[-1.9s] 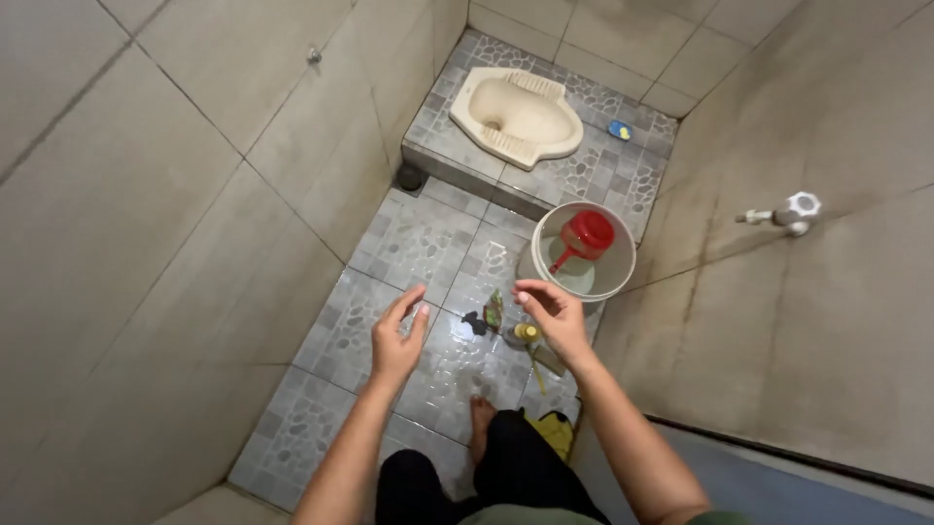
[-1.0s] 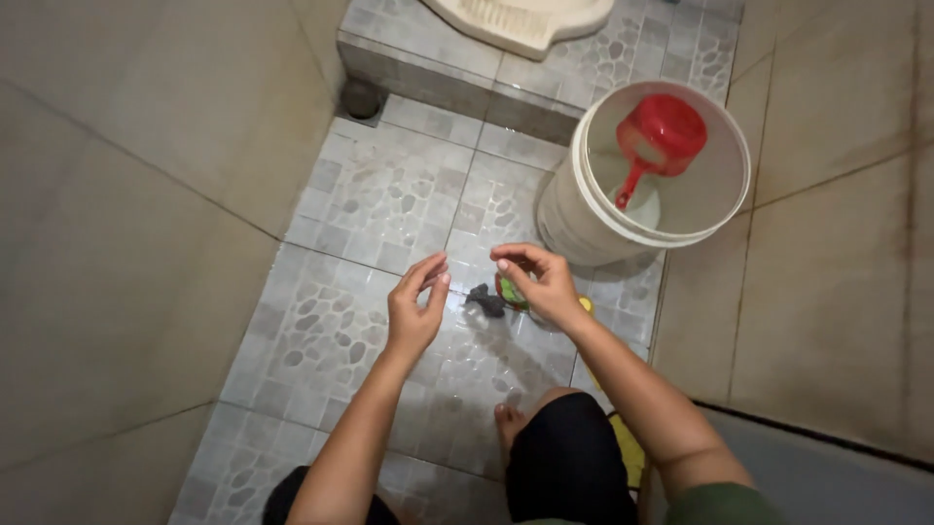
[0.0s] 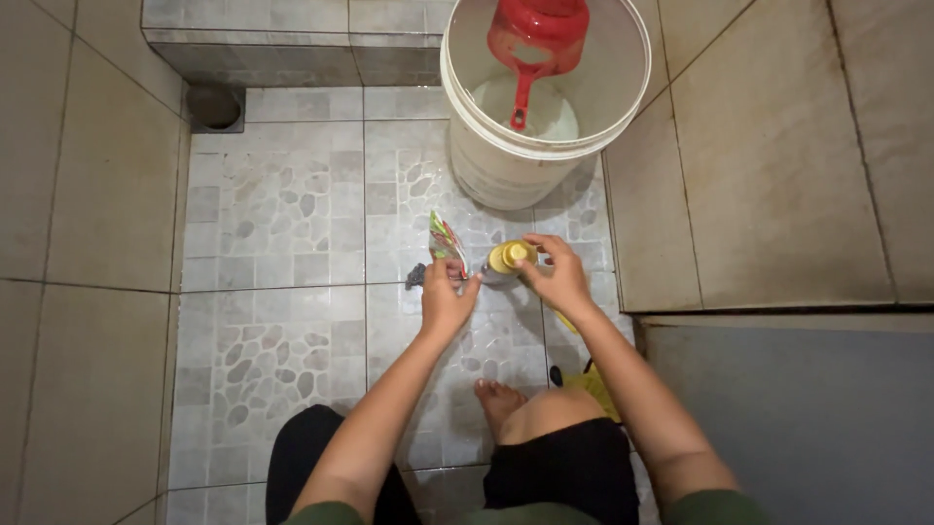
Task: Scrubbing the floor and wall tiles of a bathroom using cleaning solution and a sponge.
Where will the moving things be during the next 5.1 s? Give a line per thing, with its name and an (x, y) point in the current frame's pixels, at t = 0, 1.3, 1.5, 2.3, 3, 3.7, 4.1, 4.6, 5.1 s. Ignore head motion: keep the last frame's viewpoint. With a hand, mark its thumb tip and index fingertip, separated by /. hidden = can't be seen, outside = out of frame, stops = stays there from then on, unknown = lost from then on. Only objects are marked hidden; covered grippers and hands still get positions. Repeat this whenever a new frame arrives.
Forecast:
green and red soap refill pouch: (447, 248) (469, 252) (467, 253) (451, 249) (443, 210) (433, 168) (428, 154) (439, 151) (447, 137)
bottle with yellow cap: (505, 261) (527, 255) (532, 244) (598, 210) stops
left hand: (479, 279)/(458, 267) (483, 281)/(474, 279) (480, 284)/(466, 284) (472, 267)/(467, 274) (435, 250)/(431, 263) (440, 316)/(436, 322) (433, 315)/(427, 322) (429, 216)/(447, 228) (452, 136)/(465, 163)
right hand: (517, 263)/(523, 238) (524, 277)/(534, 232) (529, 261)/(546, 222) (512, 278)/(542, 235) (475, 196)/(481, 208) (460, 162)/(458, 158) (446, 141)/(447, 135) (456, 126)/(460, 127) (463, 110)/(468, 112)

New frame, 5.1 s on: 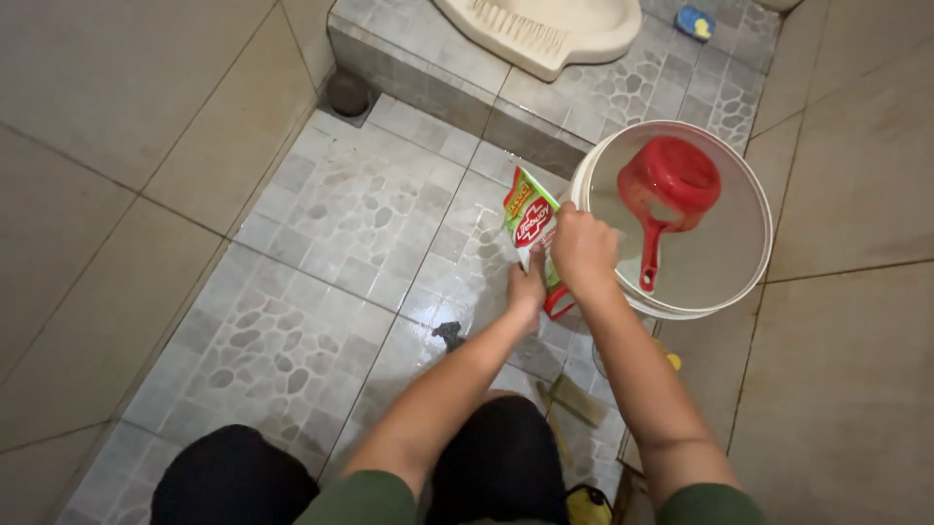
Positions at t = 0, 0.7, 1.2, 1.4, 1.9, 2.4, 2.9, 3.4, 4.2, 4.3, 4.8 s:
green and red soap refill pouch: (536, 233) (403, 170) (406, 279) (419, 237) (438, 308) (543, 315) (558, 341) (592, 344) stops
dark steel wool scrubber: (450, 335) (450, 335) (450, 335) (450, 335) (450, 335) (450, 335) (450, 335) (450, 335) (441, 335) (438, 332) (414, 305)
left hand: (543, 239)/(539, 261) (397, 178)/(395, 195) (398, 290)/(403, 300) (413, 252)/(407, 255) (409, 316)/(392, 287) (443, 334)/(444, 317) (514, 355)/(520, 342) (504, 363)/(508, 352) (423, 358)/(418, 350) (416, 353)/(414, 344) (387, 310)/(387, 304)
right hand: (564, 222)/(567, 224) (422, 157)/(420, 151) (416, 268)/(408, 262) (434, 232)/(428, 221) (448, 317)/(457, 321) (555, 342)/(555, 346) (572, 367)/(570, 373) (567, 389)/(605, 398) (444, 342)/(443, 331) (443, 343)/(438, 333) (423, 302)/(418, 301)

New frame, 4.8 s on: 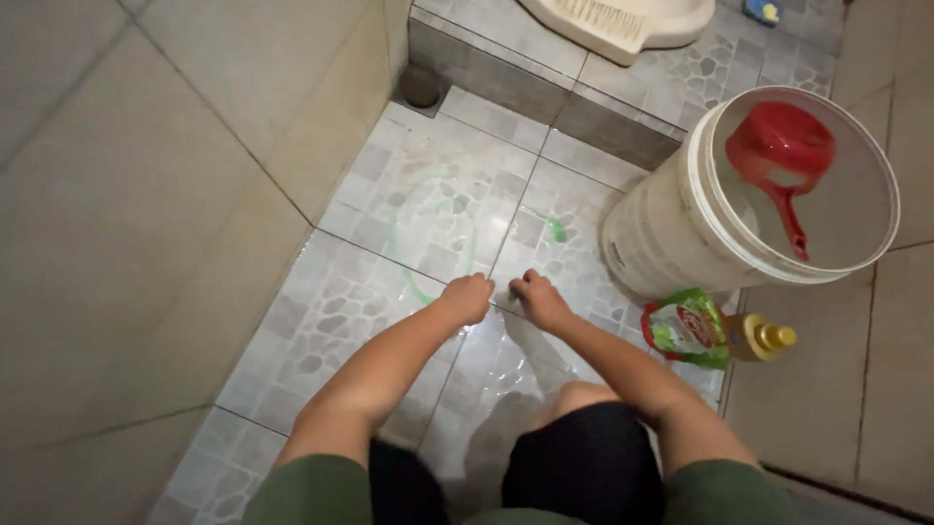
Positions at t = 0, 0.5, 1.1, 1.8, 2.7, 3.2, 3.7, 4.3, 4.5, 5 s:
dark steel wool scrubber: (515, 293) (504, 262) (442, 333) (437, 277) (433, 167) (430, 139) (399, 137) (383, 147) (385, 113) (407, 108)
left hand: (485, 300)/(483, 294) (485, 283)/(483, 281) (451, 260)/(453, 256) (416, 266)/(415, 255) (421, 332)/(367, 273) (418, 333)/(370, 281) (414, 330)/(370, 280) (410, 329)/(372, 279) (407, 323)/(366, 273) (397, 327)/(370, 278)
right hand: (519, 292)/(512, 291) (510, 272)/(501, 259) (447, 342)/(438, 343) (435, 293)/(425, 294) (438, 168)/(429, 172) (437, 145)/(429, 137) (404, 134)/(393, 147) (388, 144)/(379, 152) (390, 115)/(381, 115) (411, 120)/(406, 118)

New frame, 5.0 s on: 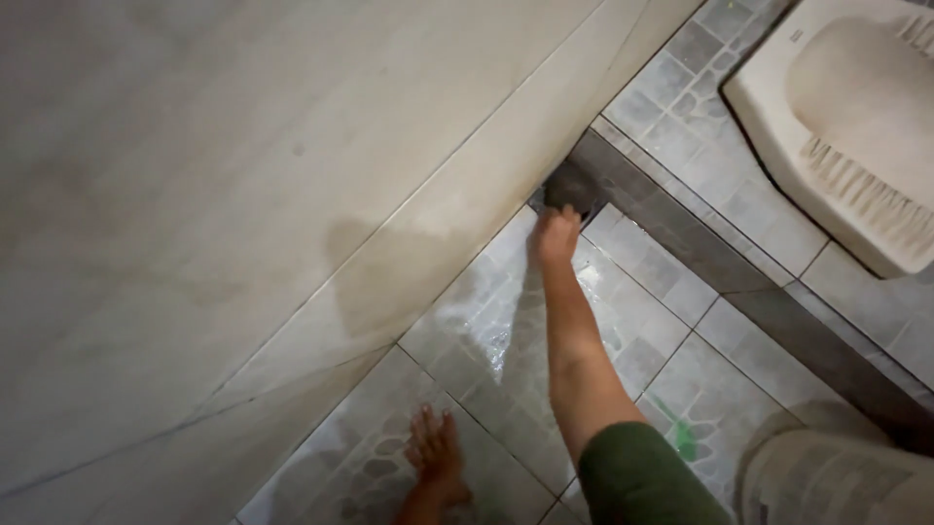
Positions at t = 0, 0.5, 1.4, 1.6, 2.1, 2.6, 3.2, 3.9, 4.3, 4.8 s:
dark steel wool scrubber: (550, 213) (445, 363) (709, 433) (571, 422) (664, 391) (734, 367) (779, 370) (748, 325) (605, 214) (729, 335)
left hand: (461, 499)/(446, 414) (477, 507)/(446, 414) (478, 433)/(446, 408) (496, 429)/(481, 401) (531, 401)/(527, 368) (537, 390)/(541, 359) (534, 387)/(541, 357) (532, 380)/(544, 353) stops
right hand: (550, 224)/(545, 219) (441, 372)/(436, 360) (707, 439)/(710, 437) (575, 427)/(569, 426) (683, 395)/(668, 390) (738, 372)/(731, 375) (781, 373)/(783, 369) (747, 330)/(749, 334) (600, 217)/(599, 212) (731, 351)/(727, 347)

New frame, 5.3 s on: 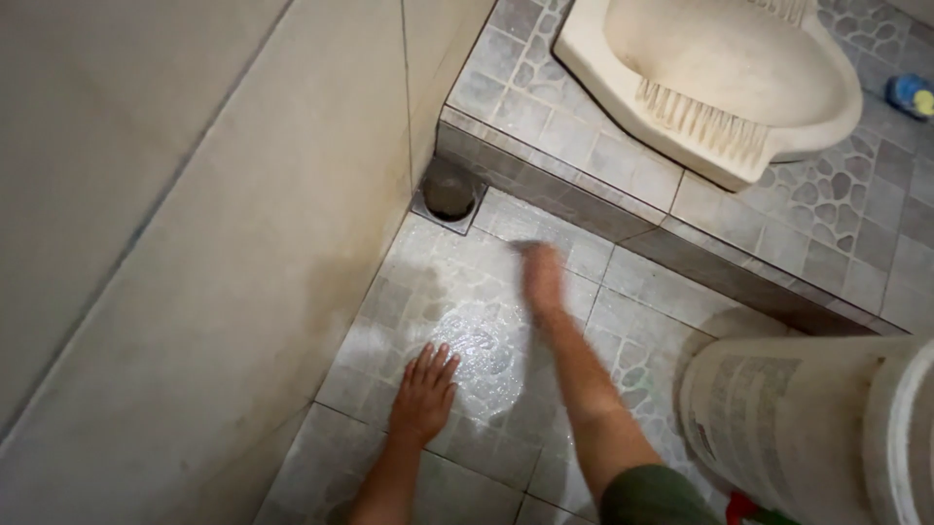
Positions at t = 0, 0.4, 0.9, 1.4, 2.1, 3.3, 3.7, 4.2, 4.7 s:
dark steel wool scrubber: (525, 248) (492, 401) (498, 422) (569, 369) (513, 386) (542, 354) (553, 391) outside (524, 353)
left hand: (455, 384)/(458, 355) (451, 386)/(456, 360) (450, 444)/(445, 411) (447, 440)/(443, 406) (444, 449)/(438, 413) (440, 452)/(433, 418) (438, 449)/(434, 415) (438, 450)/(434, 417) (449, 404)/(441, 376)
right hand: (537, 248)/(513, 247) (479, 422)/(481, 427) (489, 431)/(488, 437) (564, 370)/(555, 374) (514, 386)/(515, 412) (536, 361)/(533, 375) (543, 415)/(541, 414) outside (521, 357)/(529, 355)

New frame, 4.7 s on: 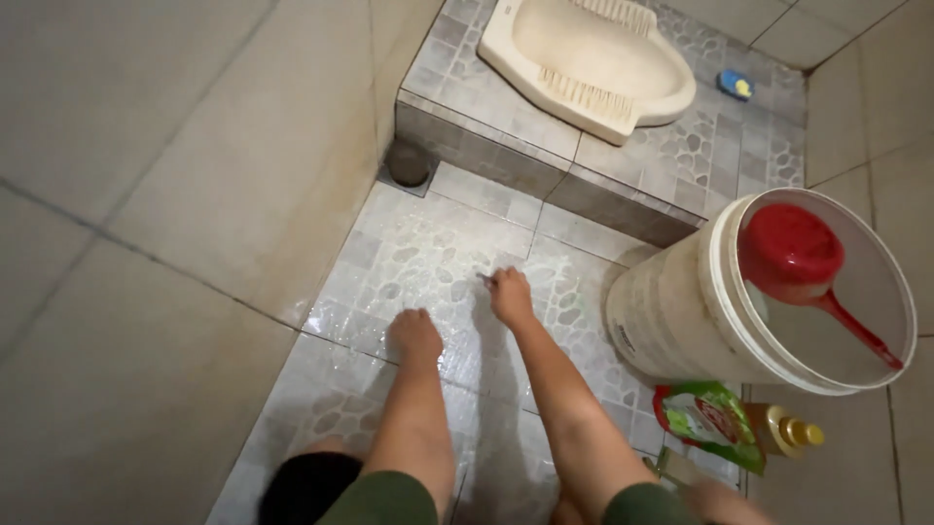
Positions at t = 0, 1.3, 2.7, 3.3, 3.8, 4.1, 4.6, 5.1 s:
dark steel wool scrubber: (489, 280) (492, 193) (377, 184) (368, 209) (376, 259) (470, 175) (477, 181) (444, 183)
left hand: (430, 332)/(421, 312) (435, 307)/(405, 276) (436, 339)/(394, 282) (438, 341)/(395, 285) (440, 334)/(398, 281) (441, 340)/(400, 298) (446, 339)/(402, 301) (446, 334)/(398, 293)
right hand: (487, 283)/(494, 282) (495, 195)/(491, 193) (380, 194)/(371, 200) (370, 226)/(361, 219) (378, 274)/(369, 273) (472, 180)/(468, 177) (481, 187)/(473, 181) (448, 189)/(434, 188)

